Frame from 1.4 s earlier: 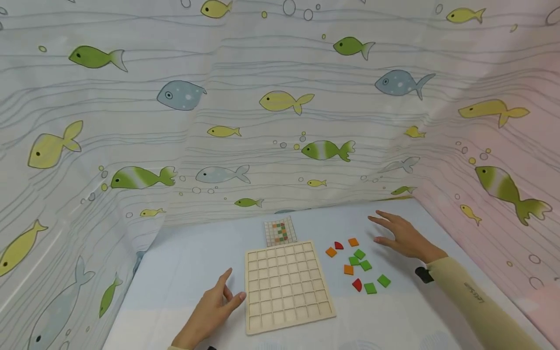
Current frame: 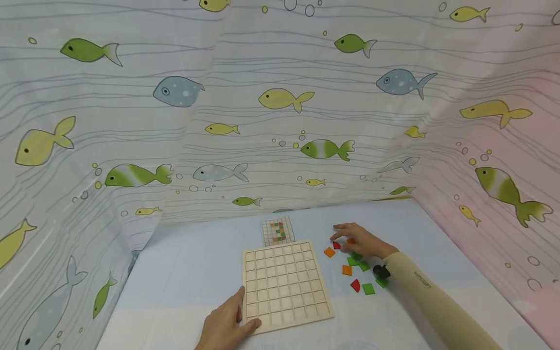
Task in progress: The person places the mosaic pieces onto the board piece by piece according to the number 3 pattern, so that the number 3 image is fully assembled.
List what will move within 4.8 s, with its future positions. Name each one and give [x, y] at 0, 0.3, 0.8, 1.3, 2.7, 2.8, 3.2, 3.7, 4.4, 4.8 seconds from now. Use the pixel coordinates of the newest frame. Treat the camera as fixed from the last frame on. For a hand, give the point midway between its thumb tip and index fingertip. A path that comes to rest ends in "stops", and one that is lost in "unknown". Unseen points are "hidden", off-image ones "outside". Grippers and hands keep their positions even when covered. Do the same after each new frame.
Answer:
red quarter-circle tile: [337, 246] [337, 246] [336, 247] [335, 247] [329, 234] [327, 235] [319, 235] [307, 238] [296, 249] [293, 252]
right hand: [333, 246] [333, 247] [332, 248] [330, 250] [325, 237] [323, 237] [313, 235] [302, 241] [292, 250] [288, 253]

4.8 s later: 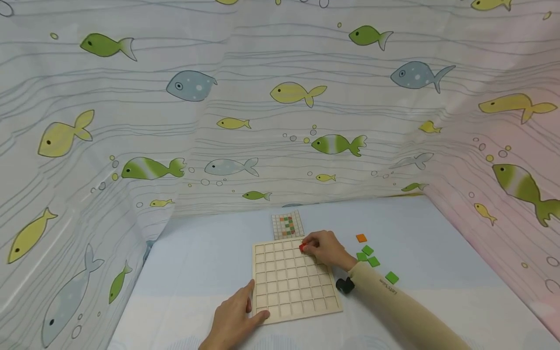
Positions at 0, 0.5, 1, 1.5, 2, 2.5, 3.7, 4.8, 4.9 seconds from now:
right hand: [297, 248] [296, 252] [295, 254] [295, 255] [293, 255] [298, 250] [353, 247] [364, 251] [364, 252]

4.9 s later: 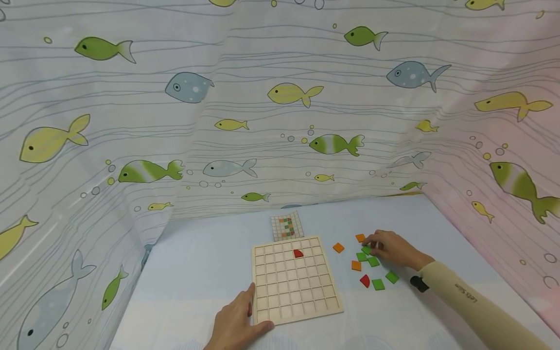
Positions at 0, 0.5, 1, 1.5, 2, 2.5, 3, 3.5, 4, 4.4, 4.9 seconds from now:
green square tile: [367, 250] [367, 246] [365, 235] [352, 228] [327, 227] [311, 234] [296, 242] [289, 253] stops
right hand: [363, 251] [364, 249] [363, 237] [350, 229] [325, 230] [309, 236] [293, 244] [286, 254] stops

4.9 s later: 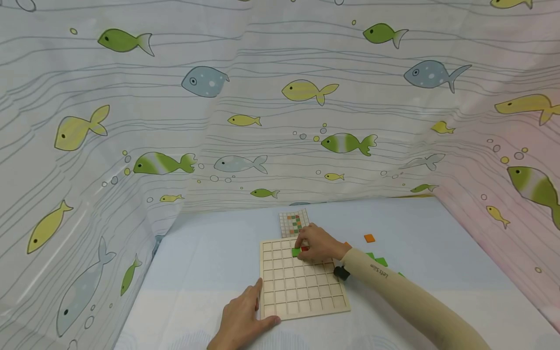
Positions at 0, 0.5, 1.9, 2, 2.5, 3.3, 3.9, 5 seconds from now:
orange square tile: [369, 238] [369, 238] [369, 238] [369, 238] [369, 238] [371, 237] [371, 233] [355, 227]
right hand: [292, 255] [293, 254] [363, 233] [367, 233] [369, 239] [367, 239] [368, 234] [352, 229]

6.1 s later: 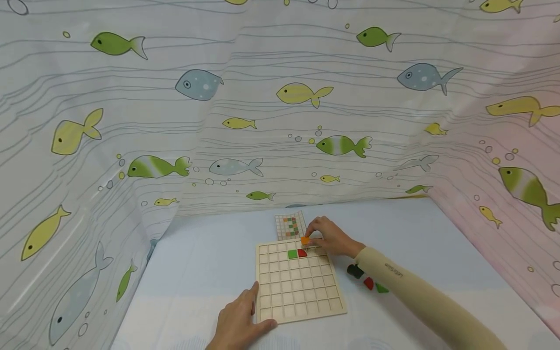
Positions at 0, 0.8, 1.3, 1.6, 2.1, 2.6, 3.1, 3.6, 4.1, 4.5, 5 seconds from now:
orange square tile: [304, 240] [286, 253] stops
right hand: [302, 243] [282, 255] [279, 256] [279, 257] [278, 258] [278, 258] [277, 257] [276, 256] [276, 255] [288, 244] [337, 235]

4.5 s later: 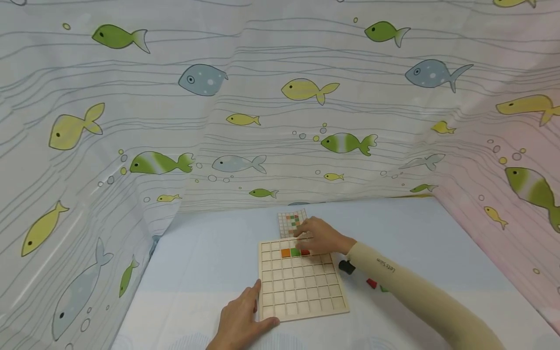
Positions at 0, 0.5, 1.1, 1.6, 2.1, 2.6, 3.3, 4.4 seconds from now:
green square tile: [370, 258] [370, 258] [370, 258] [370, 258] [370, 258] [370, 257] [367, 245] [338, 243]
right hand: [291, 243] [340, 234] [369, 249] [373, 258] [367, 261] [368, 260] [365, 248] [335, 244]

